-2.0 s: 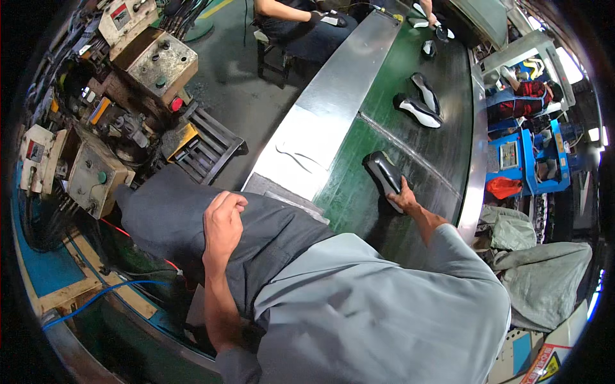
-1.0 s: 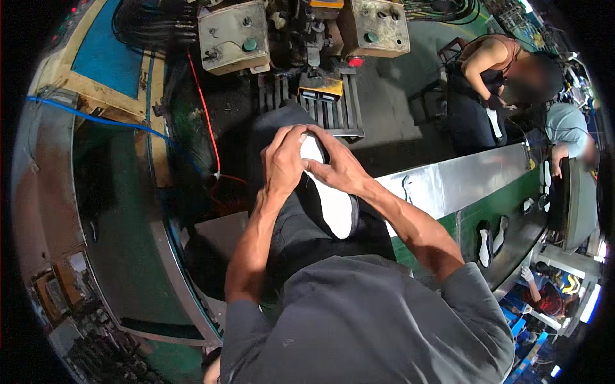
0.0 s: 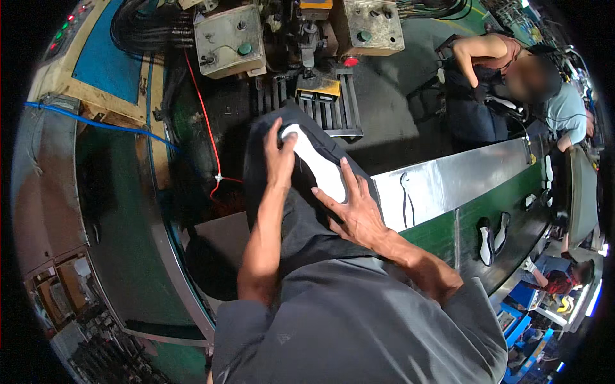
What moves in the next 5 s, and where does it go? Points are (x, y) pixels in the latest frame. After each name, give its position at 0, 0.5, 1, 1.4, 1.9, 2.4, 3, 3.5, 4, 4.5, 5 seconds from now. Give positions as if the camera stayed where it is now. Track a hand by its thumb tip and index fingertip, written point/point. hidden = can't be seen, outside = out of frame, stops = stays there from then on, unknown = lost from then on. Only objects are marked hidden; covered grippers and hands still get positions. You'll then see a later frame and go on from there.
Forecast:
black shoe with white insole: (316, 165) (344, 102) outside outside outside outside outside stops
left hand: (292, 133)/(285, 120) (294, 88)/(283, 69) (294, 127)/(287, 112) (289, 126)/(282, 114) (287, 127)/(281, 115) (282, 130)/(277, 116) (281, 130)/(277, 115) (173, 19)/(162, 12) (169, 10)/(167, 11) stops
right hand: (336, 217)/(315, 188) (355, 176)/(343, 143) outside (303, 9)/outside outside outside outside (306, 112)/(313, 104) (299, 115)/(304, 115) (289, 119)/(294, 116) (288, 120)/(293, 117)

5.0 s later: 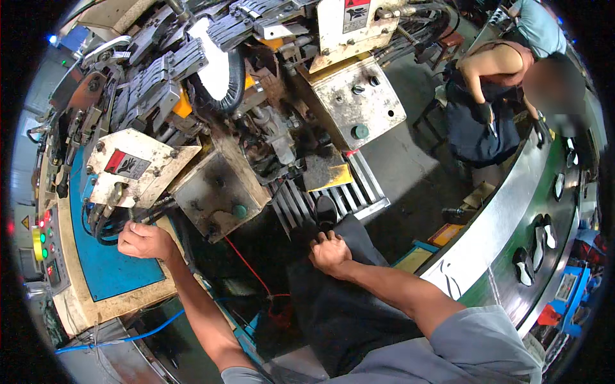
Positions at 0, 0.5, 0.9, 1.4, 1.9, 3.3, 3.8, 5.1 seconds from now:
black shoe with white insole: (217, 67) (217, 67) (217, 67) (217, 67) (255, 116) outside outside hidden
left hand: (130, 222)/(127, 221) (132, 220)/(129, 218) (136, 218)/(132, 216) (156, 228)/(139, 215) (208, 123)/(237, 112) (263, 353)/(234, 348) (250, 383)/(236, 372) (354, 271)/(360, 263)
right hand: (313, 255)/(316, 245) (320, 250)/(324, 240) (319, 251)/(324, 242) (324, 246)/(331, 237) (326, 242)/(333, 235) (324, 287)/(321, 274) (349, 278)/(346, 270) (499, 306)/(511, 297)

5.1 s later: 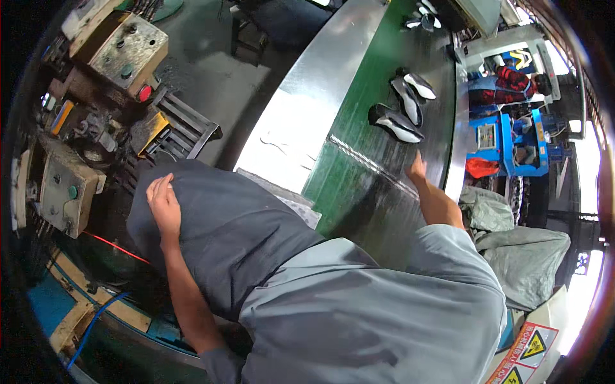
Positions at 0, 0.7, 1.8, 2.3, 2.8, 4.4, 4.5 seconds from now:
black shoe with white insole: (397, 124) (386, 141) (142, 248) (148, 243) (136, 258) (33, 122) (34, 121)
left hand: (168, 187)/(170, 176) (170, 181)/(172, 172) (157, 261)/(103, 246) (161, 259)/(125, 240) (127, 249)/(122, 244) (150, 205)/(141, 201) (150, 204)/(141, 200)
right hand: (407, 164)/(415, 149) (380, 146)/(397, 132) (186, 230)/(156, 184) (194, 226)/(161, 189) (192, 254)/(148, 261) (64, 129)/(43, 121) (64, 127)/(43, 120)

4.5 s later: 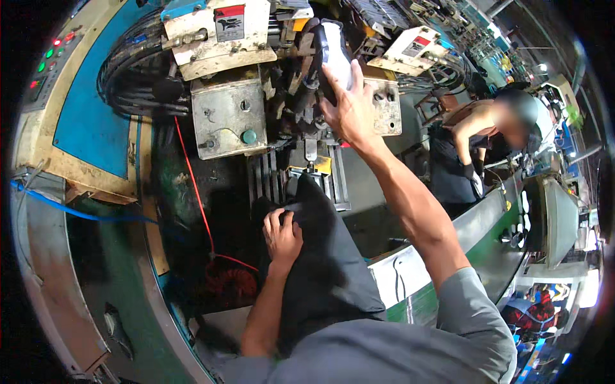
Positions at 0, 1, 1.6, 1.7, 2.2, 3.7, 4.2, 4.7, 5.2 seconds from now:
black shoe with white insole: (332, 60) (330, 5) (350, 19) stops
left hand: (296, 225)/(292, 214) (290, 230)/(287, 218) (288, 228)/(285, 216) (288, 227)/(286, 215) (174, 77)/(165, 64) (160, 78)/(165, 68) (162, 78)/(168, 69) (164, 76)/(167, 70) (274, 48)/(272, 54)
right hand: (326, 102)/(324, 66) (317, 30)/(316, 9) (315, 110)/(319, 87) (311, 171)/(314, 153) (301, 216)/(304, 200) (300, 213)/(303, 211) stops

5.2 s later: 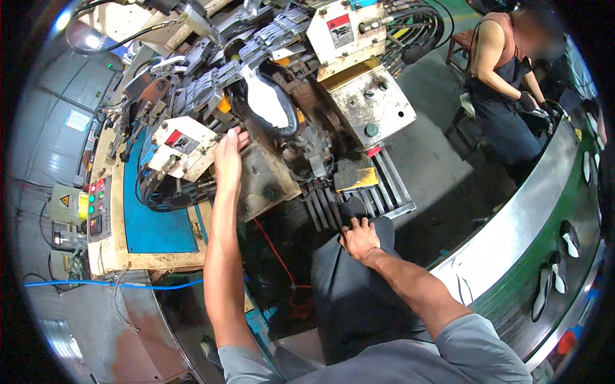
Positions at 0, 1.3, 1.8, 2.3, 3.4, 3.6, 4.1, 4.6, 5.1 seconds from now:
black shoe with white insole: (267, 100) (318, 304) (239, 344) (221, 353) hidden hidden hidden hidden (218, 351)
black shoe with white insole: (542, 293) (542, 293) (542, 293) (542, 293) (542, 293) (542, 293) (531, 308) (475, 299) (359, 310)
left hand: (229, 130)/(239, 128) (318, 314)/(308, 286) (243, 335)/(234, 330) (246, 358)/(233, 349) (387, 250)/(397, 242) (386, 267)/(395, 262) (395, 263)/(403, 259) (433, 262)/(438, 241) (318, 283)/(330, 256)
right hand: (343, 238)/(348, 232) (293, 246)/(296, 231) (362, 254)/(365, 248) (369, 248)/(368, 245) (510, 290)/(514, 284) (521, 320)/(528, 315) (521, 306)/(541, 301) (470, 295)/(482, 271) (373, 309)/(380, 274)

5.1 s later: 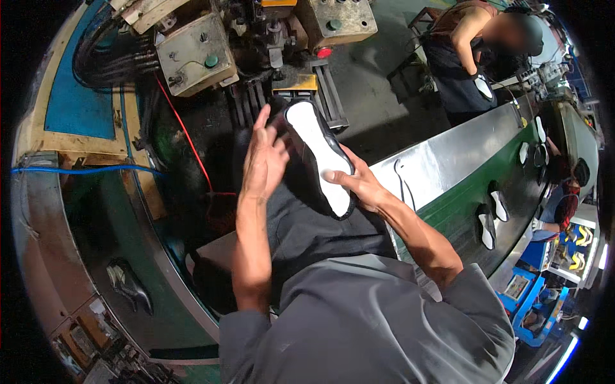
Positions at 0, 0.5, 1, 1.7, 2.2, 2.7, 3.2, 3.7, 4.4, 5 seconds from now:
black shoe with white insole: (317, 158) (331, 177) (314, 147) outside outside outside outside outside outside outside
left hand: (262, 130)/(276, 108) (300, 145)/(307, 138) (297, 128)/(278, 131) (272, 139)/(268, 127) (272, 138)/(268, 126) (271, 138)/(267, 127) (269, 141)/(265, 129) (272, 144)/(267, 135) (252, 142)/(251, 131) (237, 119)/(242, 114)
right hand: (324, 177)/(327, 145) (341, 140)/(327, 131) (337, 200)/(317, 170) outside (256, 12)/outside (253, 13)/outside outside outside (438, 209)/(445, 204) (469, 241)/(477, 231)

